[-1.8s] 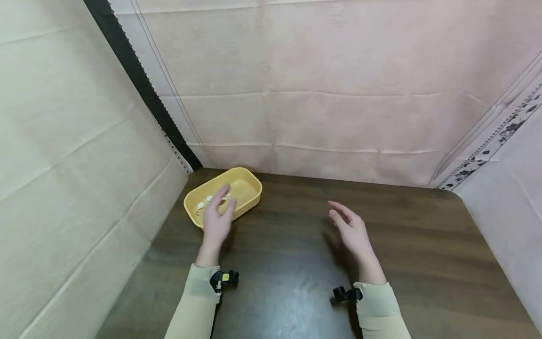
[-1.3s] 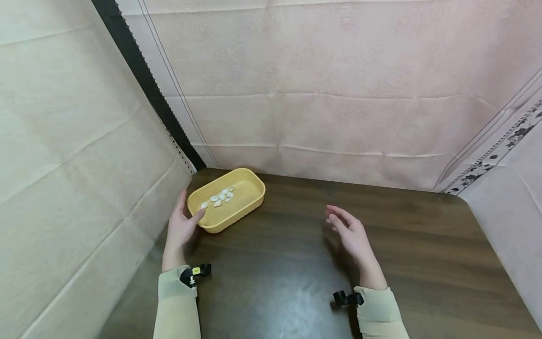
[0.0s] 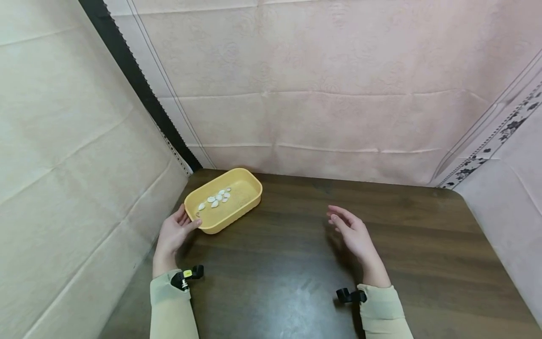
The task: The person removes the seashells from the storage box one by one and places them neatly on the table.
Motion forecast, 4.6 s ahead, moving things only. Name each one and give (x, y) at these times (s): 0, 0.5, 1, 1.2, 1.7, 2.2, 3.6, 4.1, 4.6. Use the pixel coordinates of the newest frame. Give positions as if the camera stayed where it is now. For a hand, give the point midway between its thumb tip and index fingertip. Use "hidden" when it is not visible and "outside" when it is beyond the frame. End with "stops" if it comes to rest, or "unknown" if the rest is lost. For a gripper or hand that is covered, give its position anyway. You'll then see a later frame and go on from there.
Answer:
yellow plastic storage box: (224, 201) (239, 199) (262, 203) (269, 204) (274, 205) stops
small white seashell: (214, 204) (214, 204) (214, 204) (214, 204) (214, 204) (214, 204) (214, 204) (214, 204) (252, 197)
left hand: (191, 210) (204, 208) (223, 203) (230, 202) (237, 205) stops
right hand: (329, 211) (329, 211) (330, 210) (330, 210) (317, 205) (277, 205) (262, 202) stops

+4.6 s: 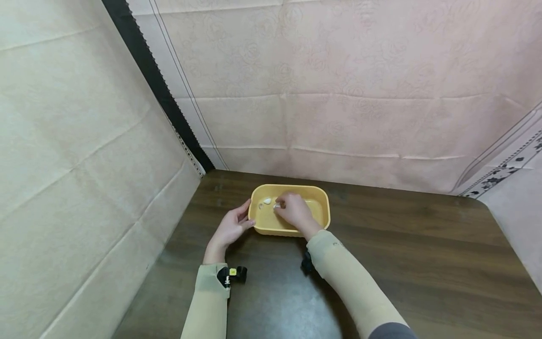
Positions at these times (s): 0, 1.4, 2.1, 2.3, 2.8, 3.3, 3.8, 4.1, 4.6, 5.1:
small white seashell: (277, 206) (275, 208) (295, 197) (306, 197) (338, 205) (348, 222) stops
right hand: (274, 206) (271, 209) (291, 198) (303, 197) (335, 203) (344, 220) (342, 224) stops

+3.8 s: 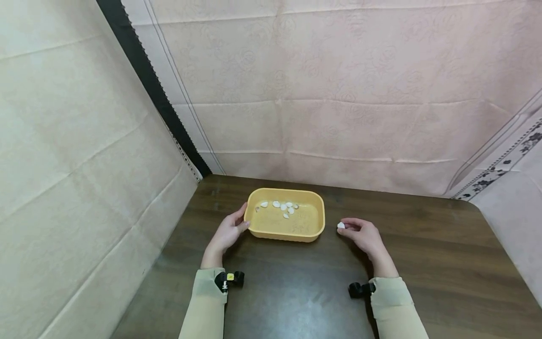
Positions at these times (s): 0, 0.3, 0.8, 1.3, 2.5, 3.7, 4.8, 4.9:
right hand: (338, 226) (337, 227) (336, 227) (336, 228) (336, 228) (337, 228) (330, 214) (325, 211)

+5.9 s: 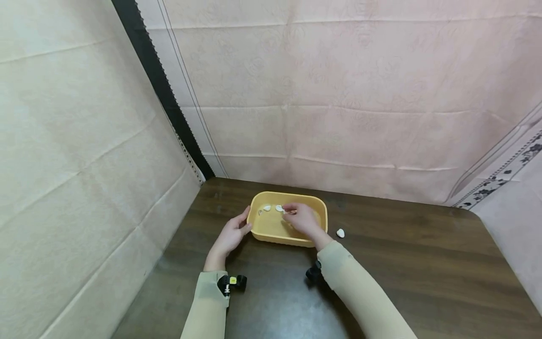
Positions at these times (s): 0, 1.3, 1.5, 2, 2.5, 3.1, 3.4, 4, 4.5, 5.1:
small white seashell: (279, 208) (275, 213) (275, 213) (275, 211) (275, 214) (275, 214) (274, 215) (275, 214) (276, 209) (302, 204)
right hand: (281, 212) (274, 210) (274, 209) (271, 212) (270, 214) (271, 214) (271, 216) (271, 216) (272, 210) (299, 205)

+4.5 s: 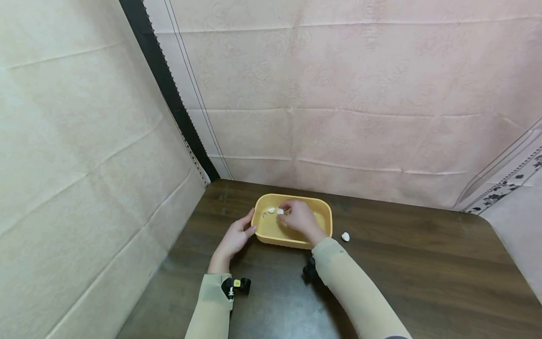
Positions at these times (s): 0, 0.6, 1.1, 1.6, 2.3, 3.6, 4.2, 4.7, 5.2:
small white seashell: (280, 211) (306, 207) (341, 219) (353, 232) (355, 238) stops
right hand: (277, 212) (304, 208) (338, 219) (349, 233) (351, 240) stops

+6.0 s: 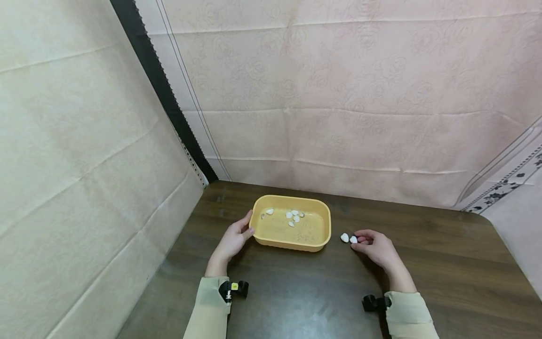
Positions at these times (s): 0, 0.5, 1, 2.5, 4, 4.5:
right hand: (351, 241) (352, 238) (351, 229) (283, 224) (269, 213) (267, 211)

